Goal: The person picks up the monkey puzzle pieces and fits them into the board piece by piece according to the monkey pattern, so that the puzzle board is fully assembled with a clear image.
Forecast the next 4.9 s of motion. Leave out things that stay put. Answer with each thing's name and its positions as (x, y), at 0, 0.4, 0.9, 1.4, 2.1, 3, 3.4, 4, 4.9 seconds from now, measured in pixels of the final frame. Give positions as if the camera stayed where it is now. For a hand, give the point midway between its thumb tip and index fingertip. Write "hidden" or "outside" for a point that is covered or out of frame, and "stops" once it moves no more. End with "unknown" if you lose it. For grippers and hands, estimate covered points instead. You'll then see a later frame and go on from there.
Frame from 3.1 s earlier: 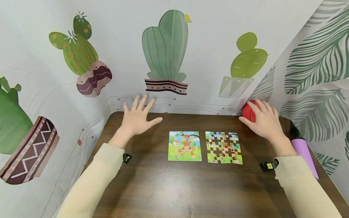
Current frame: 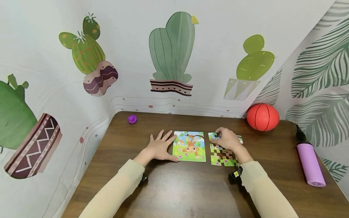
pale sky corner puzzle piece: (213, 137) (212, 136) (212, 136) (203, 137) (182, 136) (178, 136) stops
right hand: (215, 136) (214, 136) (215, 135) (205, 135) (185, 136) (196, 135) (220, 133) (226, 140) (225, 140)

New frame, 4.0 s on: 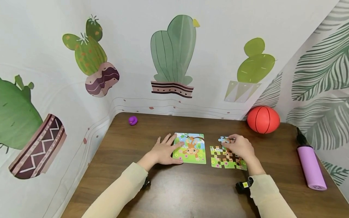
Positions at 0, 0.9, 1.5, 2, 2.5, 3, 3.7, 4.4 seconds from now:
blue branch edge puzzle piece: (224, 140) (223, 140) (221, 140) (221, 140) (220, 140) (217, 140) (199, 139) (189, 138)
right hand: (227, 141) (226, 141) (225, 141) (225, 140) (225, 138) (222, 138) (204, 138) (195, 138)

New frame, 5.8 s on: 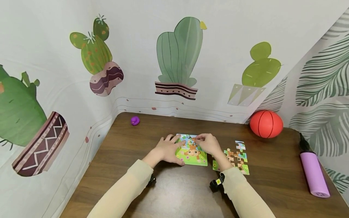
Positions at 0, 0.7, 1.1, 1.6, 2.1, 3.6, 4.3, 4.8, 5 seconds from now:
branch corner puzzle piece: (240, 145) (240, 145) (240, 145) (240, 145) (240, 145) (242, 146) (227, 144) (209, 143) (204, 141)
right hand: (195, 140) (209, 139) (226, 140) (241, 144) (242, 146) (246, 143) (231, 140) (213, 140) (209, 139)

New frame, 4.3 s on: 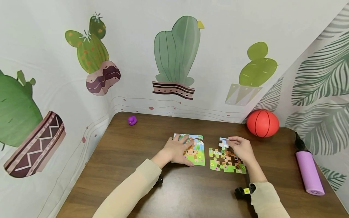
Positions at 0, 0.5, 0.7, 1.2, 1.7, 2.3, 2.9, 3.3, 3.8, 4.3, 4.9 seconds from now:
branch corner puzzle piece: (224, 143) (207, 142) (202, 141) (199, 140) stops
right hand: (228, 140) (210, 139) (206, 139) (202, 139) (201, 138) (201, 138) (215, 147) (215, 152) stops

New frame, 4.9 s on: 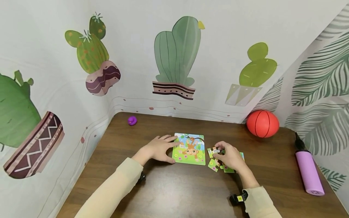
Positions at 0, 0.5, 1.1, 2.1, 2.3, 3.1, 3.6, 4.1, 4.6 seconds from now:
white house puzzle piece: (213, 152) (213, 152) (211, 153) (197, 150) (193, 150) (182, 148) stops
right hand: (215, 152) (215, 153) (217, 152) (202, 150) (197, 150) (186, 148) (187, 146) (208, 145) (228, 155)

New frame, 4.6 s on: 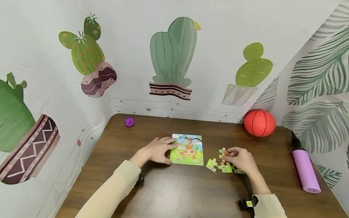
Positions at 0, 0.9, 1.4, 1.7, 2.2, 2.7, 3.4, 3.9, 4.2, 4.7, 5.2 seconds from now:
monkey face center puzzle piece: (224, 153) (223, 153) (223, 153) (223, 152) (223, 152) (219, 154) (204, 152) (189, 150) stops
right hand: (226, 155) (224, 156) (224, 156) (224, 156) (224, 154) (223, 150) (208, 149) (195, 147) stops

